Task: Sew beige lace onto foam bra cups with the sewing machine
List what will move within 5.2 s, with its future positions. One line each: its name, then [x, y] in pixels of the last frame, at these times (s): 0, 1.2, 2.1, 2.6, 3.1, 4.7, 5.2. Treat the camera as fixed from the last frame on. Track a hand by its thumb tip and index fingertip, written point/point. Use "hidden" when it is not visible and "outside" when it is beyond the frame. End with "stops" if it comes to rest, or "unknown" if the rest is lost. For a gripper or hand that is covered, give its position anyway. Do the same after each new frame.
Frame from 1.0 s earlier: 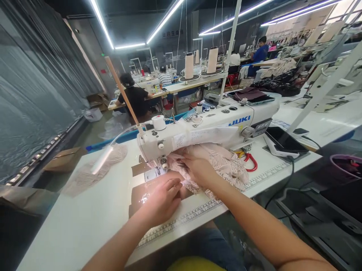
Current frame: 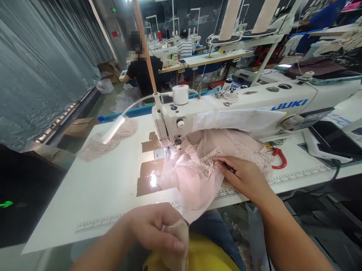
metal thread snips: [227, 166] [188, 175] [181, 172] [191, 174] stops
foam bra cup with beige lace: [178, 237] [115, 218] [118, 218] [172, 217] [170, 191] [171, 192] [177, 192]
foam bra cup with beige lace: [195, 179] [118, 165] [118, 175] [131, 168] [99, 174] stops
left hand: [185, 253]/[183, 264] [129, 190]/[135, 191] [124, 209]/[139, 209] [150, 189]/[154, 175] [129, 198]/[125, 172] [143, 186]/[146, 180] [151, 188]/[157, 182]
right hand: [217, 165]/[211, 159] [182, 182]/[174, 179] [182, 176]/[180, 169] [171, 219]/[167, 207] [164, 211]/[157, 208] unknown

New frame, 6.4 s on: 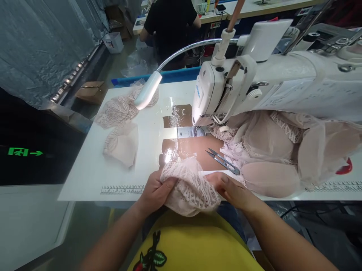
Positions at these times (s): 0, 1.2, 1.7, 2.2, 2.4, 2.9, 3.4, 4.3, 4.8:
foam bra cup with beige lace: [189, 188] [195, 174] [176, 197] [178, 199] [180, 197] [188, 196] [158, 147] [186, 142] [184, 132]
left hand: [175, 176]/[181, 183] [167, 215]/[171, 216] [180, 200]/[183, 180] [178, 186]/[181, 187] [179, 184]/[180, 190] [189, 190]/[188, 185] [152, 136]/[149, 141] [196, 143]/[199, 139] [193, 139]/[197, 135]
right hand: [217, 173]/[209, 198] [204, 167]/[206, 168] [185, 181]/[189, 188] [184, 183]/[187, 190] [189, 177]/[186, 175] [189, 178]/[195, 183] [212, 151]/[209, 153] [210, 146]/[199, 146] [206, 143]/[196, 141]

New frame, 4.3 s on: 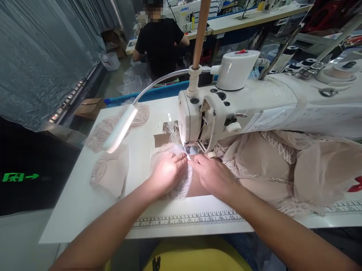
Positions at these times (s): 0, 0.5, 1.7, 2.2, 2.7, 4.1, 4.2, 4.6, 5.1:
foam bra cup with beige lace: [173, 172] [170, 160] [124, 188] [124, 188] [93, 185] [102, 179] stops
foam bra cup with beige lace: [110, 172] [110, 172] [100, 172] [159, 244] hidden [163, 230] [166, 227] [173, 230] [164, 249]
left hand: [187, 165]/[191, 160] [184, 160]/[188, 155] [109, 197]/[110, 179] [135, 207]/[141, 205] [130, 206]/[126, 179] [149, 241]/[154, 214] [145, 237]/[148, 209] outside/[175, 264] [162, 247]/[163, 225]
right hand: [202, 167]/[192, 166] [198, 164]/[188, 161] [194, 175]/[189, 168] [158, 235]/[150, 208] unknown

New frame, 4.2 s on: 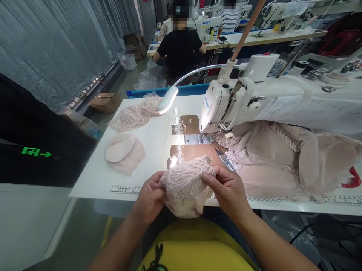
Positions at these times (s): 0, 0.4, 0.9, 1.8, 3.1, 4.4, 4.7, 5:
foam bra cup with beige lace: [187, 186] [195, 186] [187, 197] [193, 191] [189, 145] [185, 140] [184, 141] [197, 167]
left hand: [169, 192]/[171, 174] [191, 222]/[195, 211] [186, 195]/[185, 184] [191, 178]/[192, 181] [211, 154]/[207, 162] [199, 144]/[201, 138] [192, 146]/[195, 139] [199, 171]/[209, 165]
right hand: [203, 176]/[206, 183] [209, 163]/[211, 168] [187, 184]/[189, 191] [194, 173]/[195, 177] [213, 157]/[207, 158] [217, 152]/[204, 146] [215, 150]/[203, 148] [215, 151]/[205, 153]

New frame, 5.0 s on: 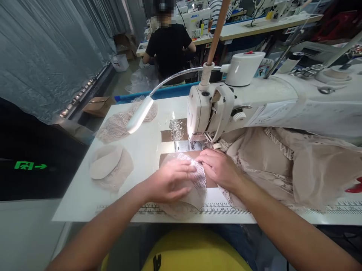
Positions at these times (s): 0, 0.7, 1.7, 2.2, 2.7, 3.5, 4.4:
foam bra cup with beige lace: [184, 183] [185, 181] [173, 165] [171, 165] [172, 165] [171, 165] [173, 159]
left hand: [187, 187]/[197, 179] [190, 167]/[193, 154] [188, 166]/[187, 169] [187, 170]/[189, 171] [191, 177]/[195, 172] [191, 172]/[195, 163] [182, 162]/[192, 151]
right hand: [205, 160]/[195, 163] [205, 161]/[197, 161] [206, 161]/[197, 163] [210, 181]/[197, 178] [208, 181]/[196, 176] [212, 177]/[199, 173] [207, 168]/[199, 168]

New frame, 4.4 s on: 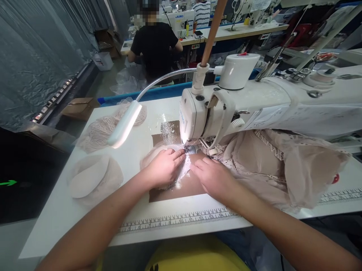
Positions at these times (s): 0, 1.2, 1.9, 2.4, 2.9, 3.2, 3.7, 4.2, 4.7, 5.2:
foam bra cup with beige lace: [166, 166] [161, 151] [170, 173] [170, 172] [170, 172] [170, 171] [170, 172] [170, 168] stops
left hand: [177, 168]/[186, 155] [177, 156]/[185, 149] [180, 163]/[181, 159] [184, 164]/[187, 156] [183, 163]/[185, 156] [180, 162]/[181, 158] [185, 172]/[188, 160] [185, 166]/[187, 154] [181, 163]/[182, 158] [186, 171]/[189, 163]
right hand: [202, 173]/[195, 173] [198, 161]/[187, 157] [199, 162]/[188, 159] [198, 162]/[189, 160] [192, 170]/[189, 171] [190, 178]/[190, 179] [197, 166]/[190, 164] [197, 162]/[191, 160] [191, 177]/[191, 179] [197, 164]/[188, 161]

